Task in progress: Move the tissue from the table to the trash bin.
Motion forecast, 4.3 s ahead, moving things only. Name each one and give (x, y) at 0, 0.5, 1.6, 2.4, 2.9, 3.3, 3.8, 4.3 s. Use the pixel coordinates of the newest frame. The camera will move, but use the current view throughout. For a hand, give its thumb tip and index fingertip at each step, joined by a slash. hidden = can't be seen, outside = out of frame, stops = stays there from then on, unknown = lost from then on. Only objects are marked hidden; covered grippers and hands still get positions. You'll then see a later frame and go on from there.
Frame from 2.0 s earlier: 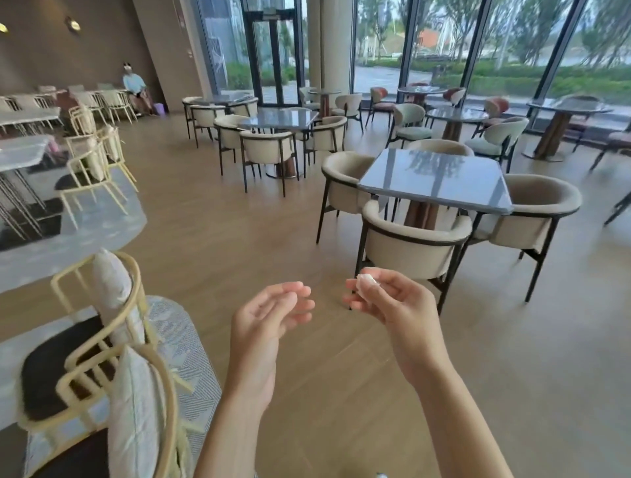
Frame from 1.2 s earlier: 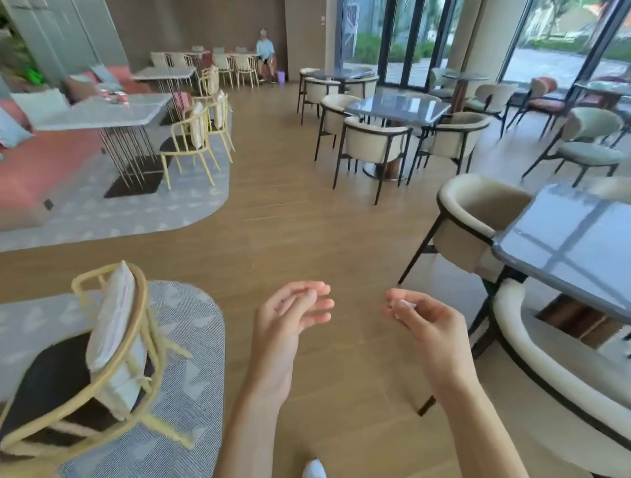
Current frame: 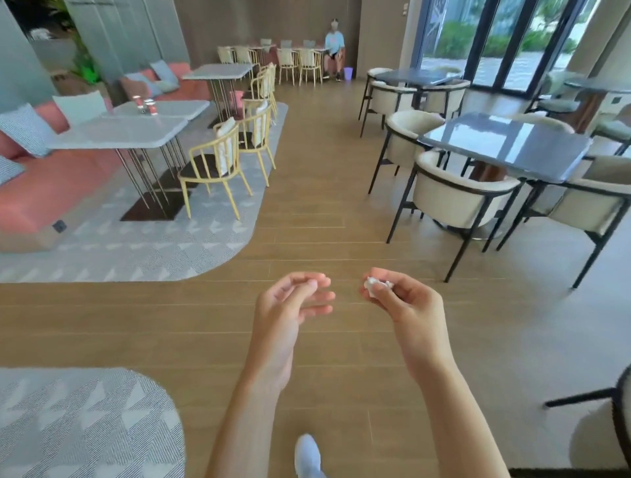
crumpled white tissue: (376, 285) (372, 152) (362, 85) (366, 61) (360, 61) (356, 49) (351, 44) (341, 46)
left hand: (310, 286)/(323, 283) (345, 148)/(352, 144) (350, 87)/(354, 85) (354, 60)/(356, 58) (349, 60)/(352, 59) (347, 47)/(350, 46) (343, 45)/(345, 43) (334, 46)/(336, 44)
right hand: (372, 283)/(368, 276) (372, 150)/(370, 146) (362, 84)/(360, 82) (365, 62)/(364, 59) (359, 62)/(358, 60) (356, 49)/(355, 47) (351, 44)/(350, 43) (341, 46)/(341, 46)

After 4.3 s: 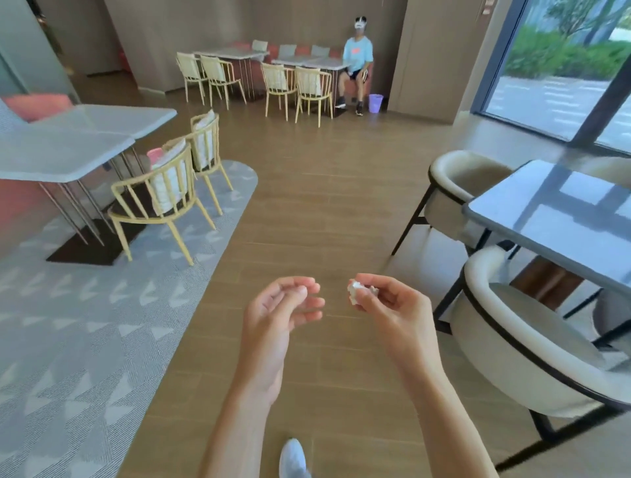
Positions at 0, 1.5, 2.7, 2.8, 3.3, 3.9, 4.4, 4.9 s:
crumpled white tissue: (359, 290) (321, 81) (296, 53) (290, 52) (263, 46) (224, 43) (188, 49) (160, 63)
left hand: (299, 293)/(314, 287) (307, 80)/(311, 77) (289, 53)/(291, 51) (283, 52)/(285, 50) (254, 47)/(256, 45) (218, 41)/(219, 39) (181, 49)/(183, 47) (159, 63)/(158, 65)
right hand: (357, 289)/(355, 283) (321, 84)/(320, 81) (295, 55)/(295, 55) (289, 55)/(289, 54) (262, 49)/(262, 47) (223, 46)/(222, 43) (188, 51)/(186, 50) (159, 65)/(160, 65)

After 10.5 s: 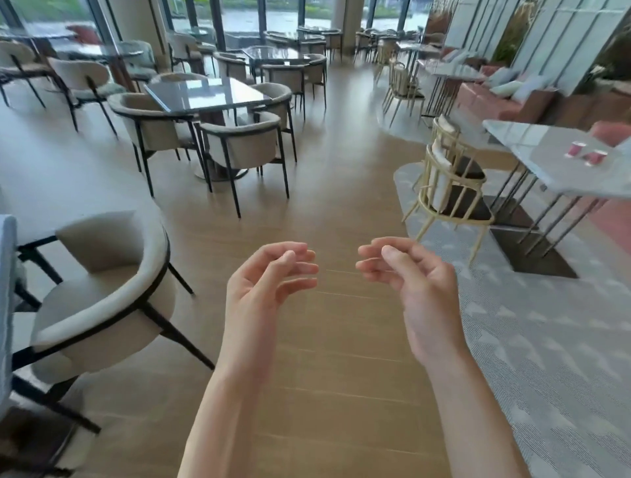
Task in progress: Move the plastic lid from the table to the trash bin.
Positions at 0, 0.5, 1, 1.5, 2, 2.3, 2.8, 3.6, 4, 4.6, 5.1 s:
left hand: (290, 256)/(308, 253) (302, 140)/(309, 141) (309, 82)/(315, 83) (316, 54)/(321, 55) (321, 44)/(325, 45) (321, 43)/(324, 43) (337, 28)/(339, 28) outside (351, 1)/(353, 2) (365, 3)/(366, 3) (361, 5)/(362, 5)
right hand: (386, 253)/(371, 250) (355, 153)/(348, 149) (342, 87)/(336, 85) (339, 66)/(335, 63) (342, 50)/(339, 48) (340, 44)/(337, 42) (351, 31)/(349, 30) outside (358, 3)/(357, 3) (371, 5)/(370, 5) (368, 6)/(367, 5)

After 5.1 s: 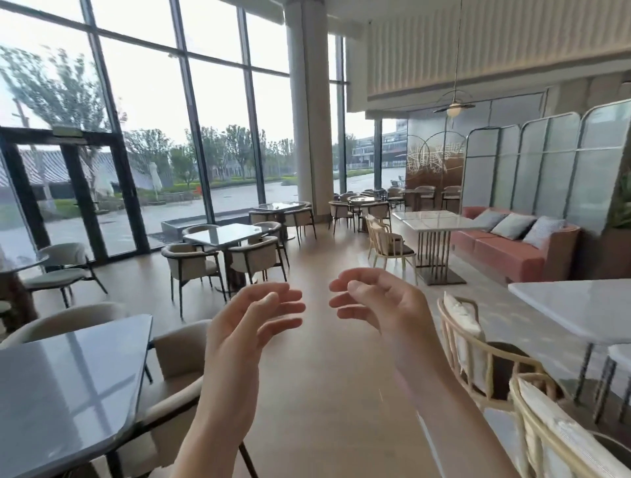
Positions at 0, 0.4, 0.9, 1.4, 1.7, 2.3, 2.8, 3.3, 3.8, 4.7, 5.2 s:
left hand: (274, 298)/(290, 289) (288, 210)/(295, 208) (270, 201)/(275, 200) (267, 200)/(271, 199) (282, 186)/(285, 185) (299, 181)/(301, 180) (316, 182)/(318, 182) (309, 186)/(310, 185) (283, 188)/(283, 188) (254, 207)/(254, 206) (254, 220)/(255, 219)
right hand: (356, 285)/(341, 282) (323, 210)/(314, 208) (287, 198)/(283, 196) (277, 199)/(276, 199) (290, 188)/(289, 187) (305, 183)/(304, 182) (321, 182)/(320, 182) (314, 184)/(314, 184) (290, 187)/(288, 188) (257, 208)/(256, 208) (255, 221)/(254, 223)

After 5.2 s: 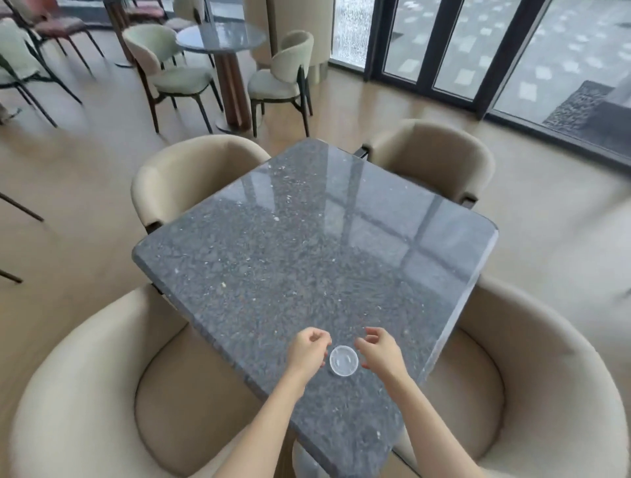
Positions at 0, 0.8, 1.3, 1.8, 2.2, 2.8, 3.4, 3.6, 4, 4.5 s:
round clear plastic lid: (343, 361) (339, 342) (246, 348) outside hidden hidden hidden hidden hidden hidden
left hand: (326, 340)/(330, 342) (334, 343)/(328, 333) (237, 365)/(221, 350) outside unknown
right hand: (355, 343)/(362, 334) (349, 346)/(349, 335) (260, 349)/(244, 335) outside unknown

